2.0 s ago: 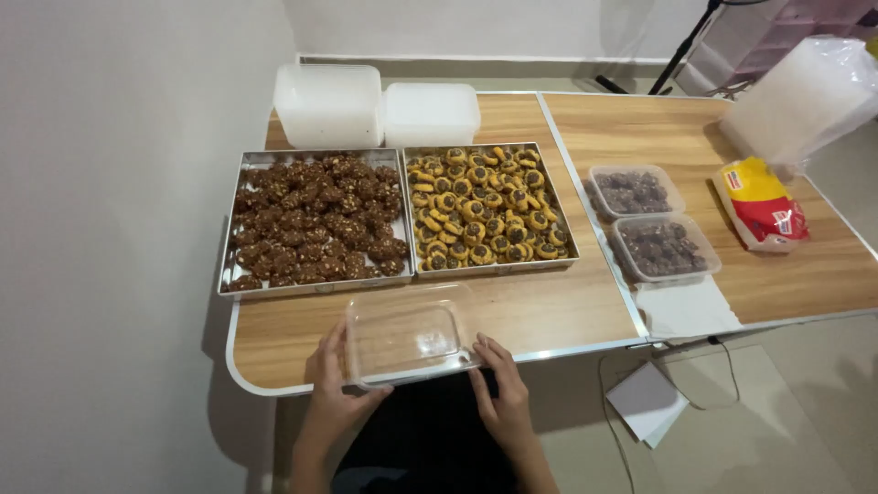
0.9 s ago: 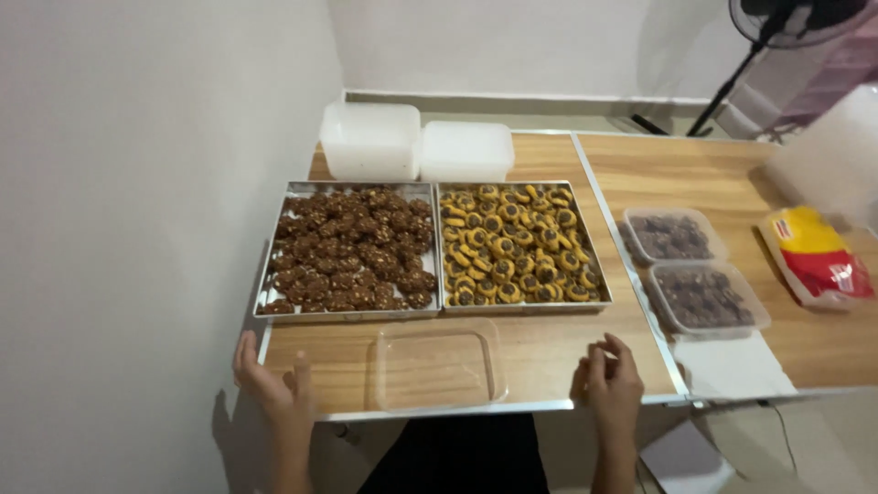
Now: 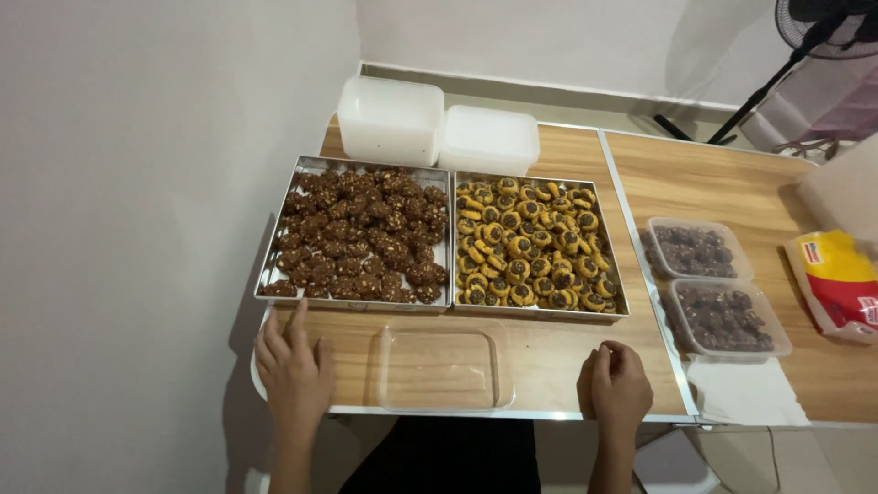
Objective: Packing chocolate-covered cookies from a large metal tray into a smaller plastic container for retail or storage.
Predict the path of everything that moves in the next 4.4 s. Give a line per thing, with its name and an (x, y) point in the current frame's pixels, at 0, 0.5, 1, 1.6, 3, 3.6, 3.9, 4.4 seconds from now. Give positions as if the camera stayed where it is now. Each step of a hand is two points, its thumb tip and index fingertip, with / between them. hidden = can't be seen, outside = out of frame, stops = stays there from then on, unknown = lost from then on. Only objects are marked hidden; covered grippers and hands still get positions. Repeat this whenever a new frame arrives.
chocolate nut cookie: hidden hidden hidden hidden (356, 204) (394, 238) (414, 344) (414, 351)
left hand: (322, 342)/(302, 303) (325, 339)/(306, 299) (324, 337)/(301, 298) (293, 266)/(254, 229) (359, 217)/(362, 199) (410, 262)/(397, 232) (410, 366)/(420, 334) (405, 359)/(418, 343)

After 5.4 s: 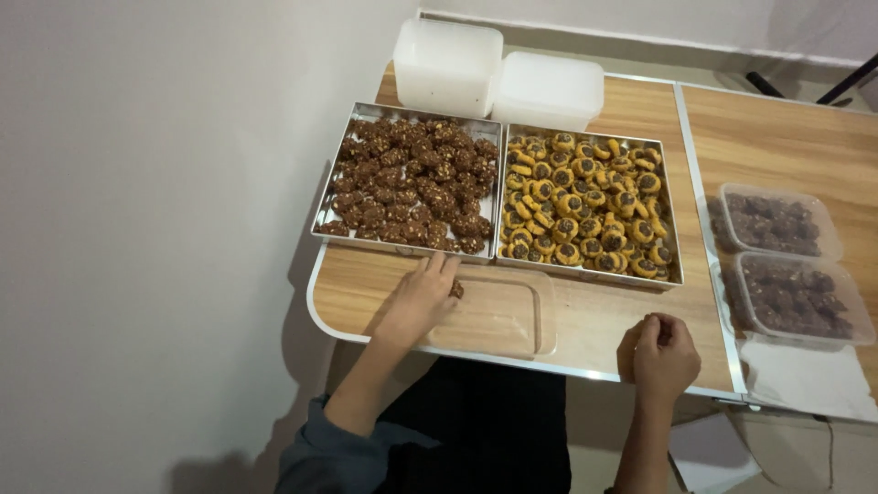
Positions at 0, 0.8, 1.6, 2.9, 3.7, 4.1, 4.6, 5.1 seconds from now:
chocolate nut cookie: hidden hidden (361, 207) (476, 303) (485, 294) (480, 292) (473, 289) (471, 282)
left hand: (452, 304)/(456, 263) (352, 228)/(355, 203) (365, 222)/(356, 211) (469, 303)/(472, 289) (488, 314)/(470, 280) (472, 307)/(467, 280) (473, 305)/(472, 260) (466, 300)/(469, 270)

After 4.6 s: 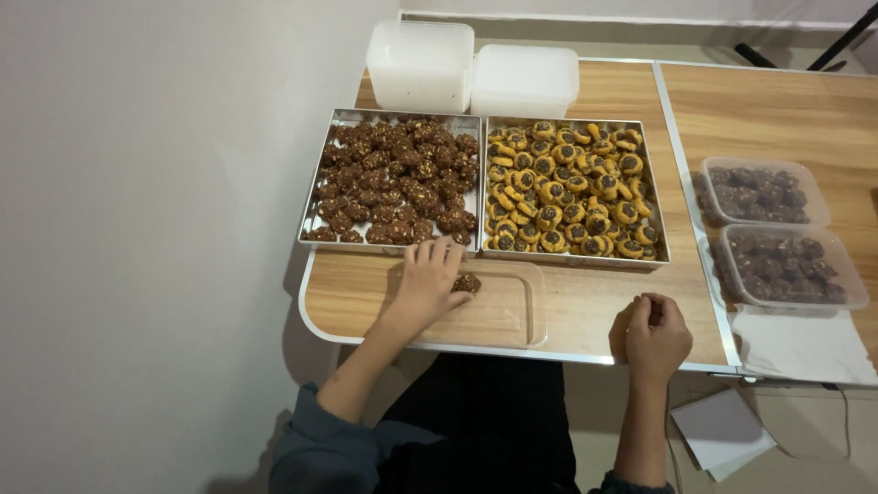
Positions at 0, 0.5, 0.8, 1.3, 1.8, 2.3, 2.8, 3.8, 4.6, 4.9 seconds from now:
left hand: (467, 299)/(462, 255) (459, 295)/(460, 265) (461, 295)/(460, 270) (347, 242)/(340, 233) (299, 253)/(299, 239) (310, 225)/(309, 215) (322, 225)/(313, 220) (372, 200)/(348, 198) (370, 205)/(349, 192) (365, 201)/(349, 183)

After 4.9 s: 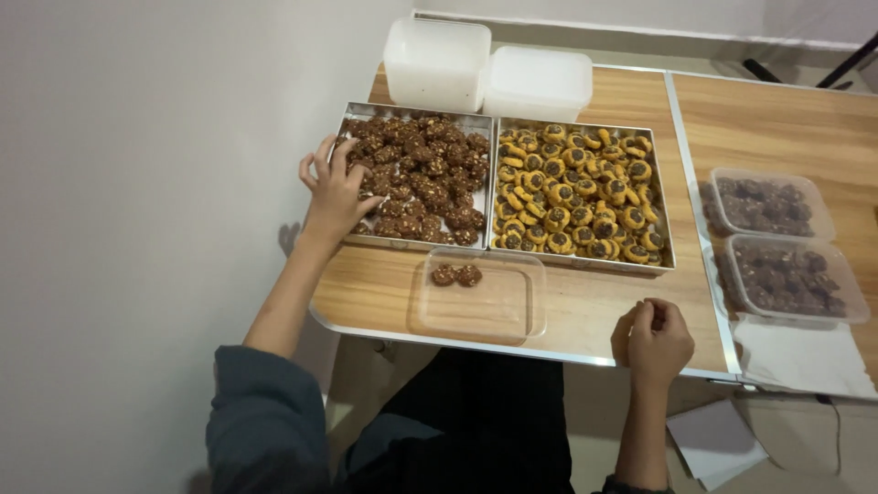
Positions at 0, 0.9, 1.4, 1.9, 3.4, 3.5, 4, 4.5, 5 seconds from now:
chocolate nut cookie: (365, 191) (494, 276) stops
left hand: (377, 197)/(363, 179) (493, 293)/(485, 265) (492, 295)/(484, 268) (468, 268)/(461, 251) (370, 270)/(362, 261) (371, 268)/(362, 260) (379, 269)/(371, 260) (379, 268)/(371, 261) (367, 267)/(357, 258)
right hand: (651, 308)/(650, 303) (652, 310)/(649, 306) (654, 310)/(650, 306) (654, 310)/(651, 306) (503, 292)/(486, 263) (497, 288)/(485, 263) (511, 282)/(501, 267) (500, 285)/(495, 260) (604, 293)/(608, 285)

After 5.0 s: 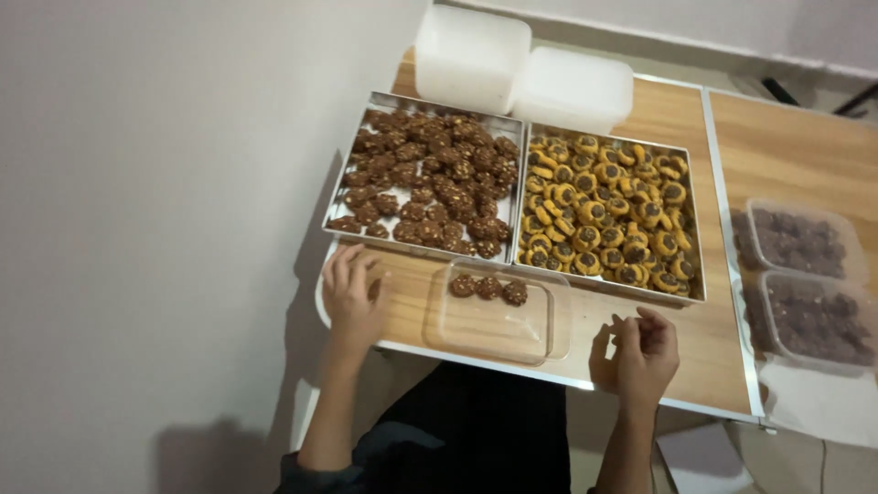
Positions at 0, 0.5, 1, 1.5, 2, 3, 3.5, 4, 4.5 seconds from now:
chocolate nut cookie: hidden hidden hidden hidden hidden hidden (437, 154) (474, 177) (549, 296)
left hand: (388, 274)/(377, 262) (369, 273)/(364, 258) (382, 183)/(392, 168) (443, 173)/(421, 175) (450, 159)/(454, 151) (419, 203)/(397, 191) (444, 169)/(417, 167) (483, 199)/(475, 169) (543, 313)/(547, 282)
right hand: (632, 320)/(636, 312) (609, 319)/(617, 311) (612, 320)/(619, 312) (611, 320)/(616, 313) (616, 320)/(622, 314) stops

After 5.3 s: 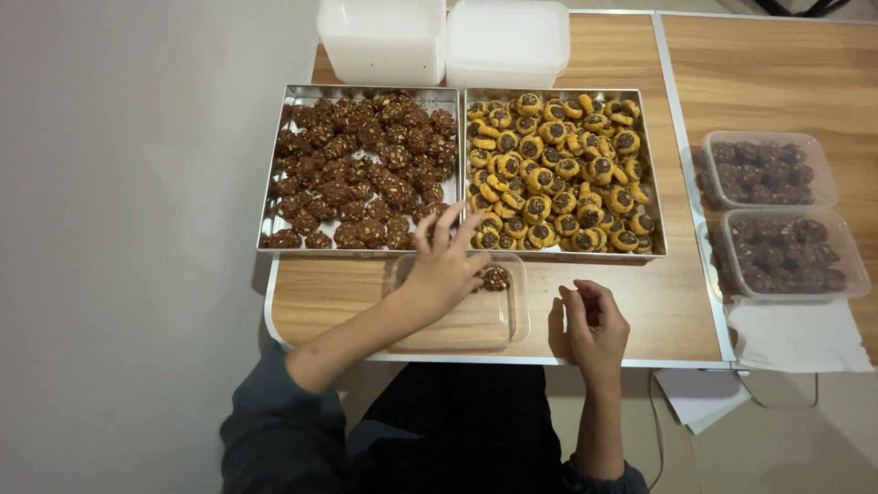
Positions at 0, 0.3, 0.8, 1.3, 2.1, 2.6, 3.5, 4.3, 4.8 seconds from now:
chocolate nut cookie: hidden hidden hidden hidden hidden hidden hidden (331, 192) (427, 292)
left hand: (477, 283)/(481, 265) (471, 274)/(474, 282) (461, 273)/(464, 285) (477, 285)/(484, 290) (293, 285)/(291, 261) (307, 292)/(302, 263) (298, 289)/(301, 264) (306, 286)/(307, 264) (313, 282)/(311, 267)
right hand: (575, 293)/(577, 283) (575, 293)/(575, 284) (576, 294)/(575, 285) (575, 293)/(575, 284) (570, 294)/(570, 283) (535, 250)/(544, 237) (352, 194)/(341, 169) (335, 213)/(321, 180) (439, 316)/(419, 283)

